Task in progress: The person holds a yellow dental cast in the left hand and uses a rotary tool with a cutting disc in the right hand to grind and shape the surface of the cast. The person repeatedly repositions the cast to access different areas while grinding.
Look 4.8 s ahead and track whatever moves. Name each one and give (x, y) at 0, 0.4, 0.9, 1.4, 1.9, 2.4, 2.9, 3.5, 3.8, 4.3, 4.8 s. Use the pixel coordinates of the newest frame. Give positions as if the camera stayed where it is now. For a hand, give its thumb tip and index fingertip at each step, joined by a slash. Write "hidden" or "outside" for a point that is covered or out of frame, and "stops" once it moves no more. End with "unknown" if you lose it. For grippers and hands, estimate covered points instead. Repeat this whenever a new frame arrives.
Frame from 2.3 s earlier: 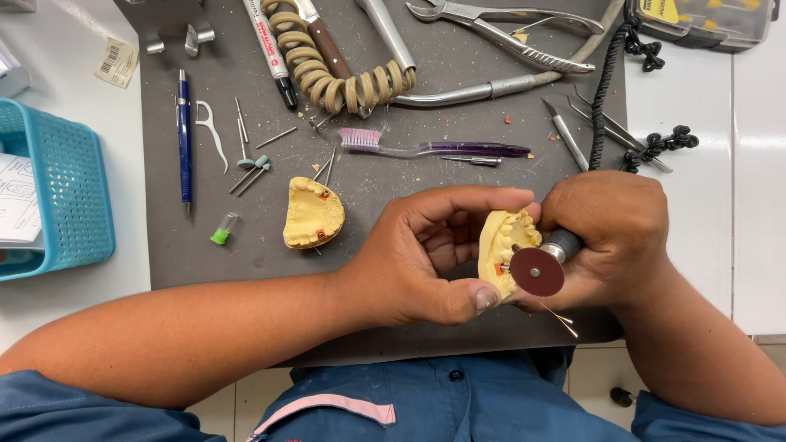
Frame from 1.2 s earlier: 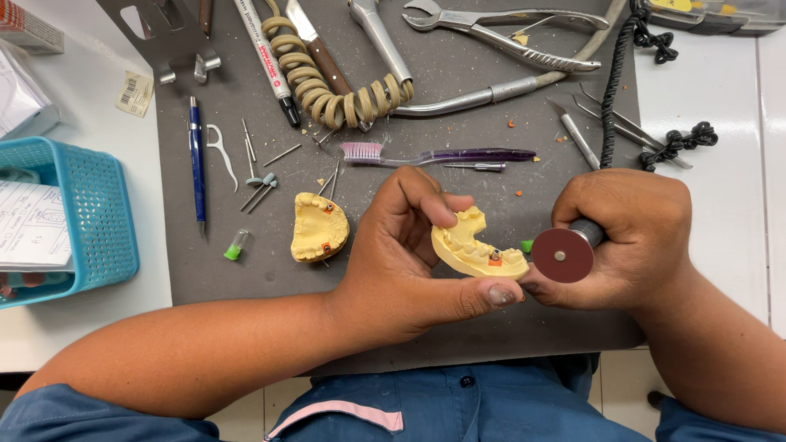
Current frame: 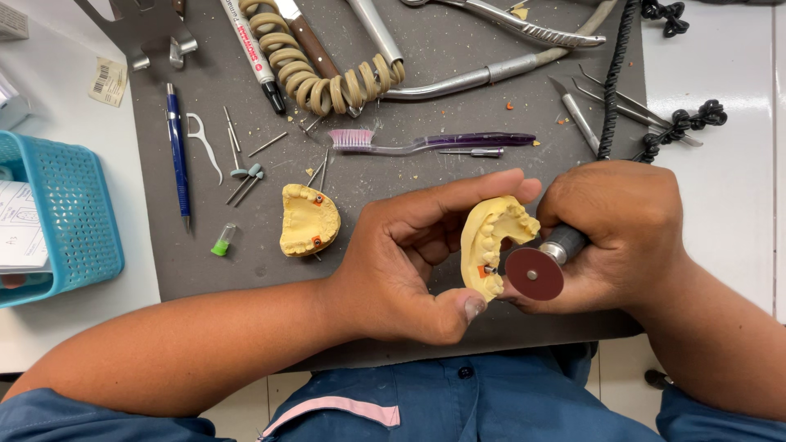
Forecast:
left hand: (473, 298)/(507, 185) (472, 298)/(511, 186) (471, 298)/(514, 191) (472, 300)/(514, 194) (472, 301)/(516, 197) (474, 303)/(515, 196) (473, 304)/(516, 198) (473, 304)/(515, 199) (479, 305)/(512, 200) (484, 310)/(498, 210) (486, 311)/(503, 212)
right hand: (495, 279)/(557, 233) (494, 280)/(551, 234) (493, 281)/(547, 234) (496, 274)/(551, 237) (494, 278)/(549, 235) (494, 281)/(540, 229) (494, 278)/(545, 234) (494, 285)/(545, 233) (495, 282)/(549, 236) (504, 277)/(564, 243) (504, 276)/(559, 245)

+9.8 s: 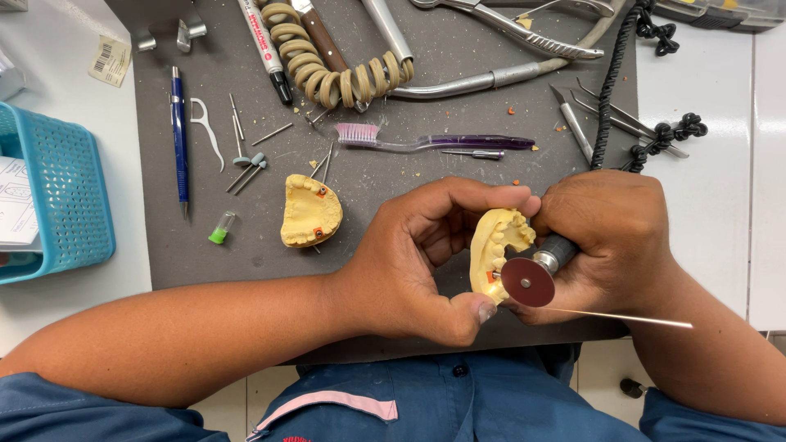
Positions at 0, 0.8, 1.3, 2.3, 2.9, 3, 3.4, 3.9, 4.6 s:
yellow horseshoe-shaped dental cast: (491, 252) (469, 246) (468, 249) (461, 241) (461, 241) (461, 242) (462, 243) (485, 225) (483, 221)
rotary tool with red cutting disc: (550, 258) (577, 236) (574, 235) (552, 236) (550, 234) (550, 234) (552, 235) (582, 222) (571, 222)
left hand: (484, 305)/(510, 209) (496, 295)/(453, 214) (500, 295)/(452, 216) (504, 276)/(439, 221) (501, 271)/(440, 222) (500, 271)/(441, 223) (501, 270)/(440, 225) (504, 281)/(463, 196) (496, 270)/(463, 199)
right hand: (501, 272)/(546, 241) (514, 259)/(574, 231) (516, 260)/(574, 230) (509, 265)/(562, 230) (509, 262)/(562, 228) (509, 262)/(561, 228) (510, 261)/(561, 227) (527, 248)/(572, 216) (521, 246)/(568, 218)

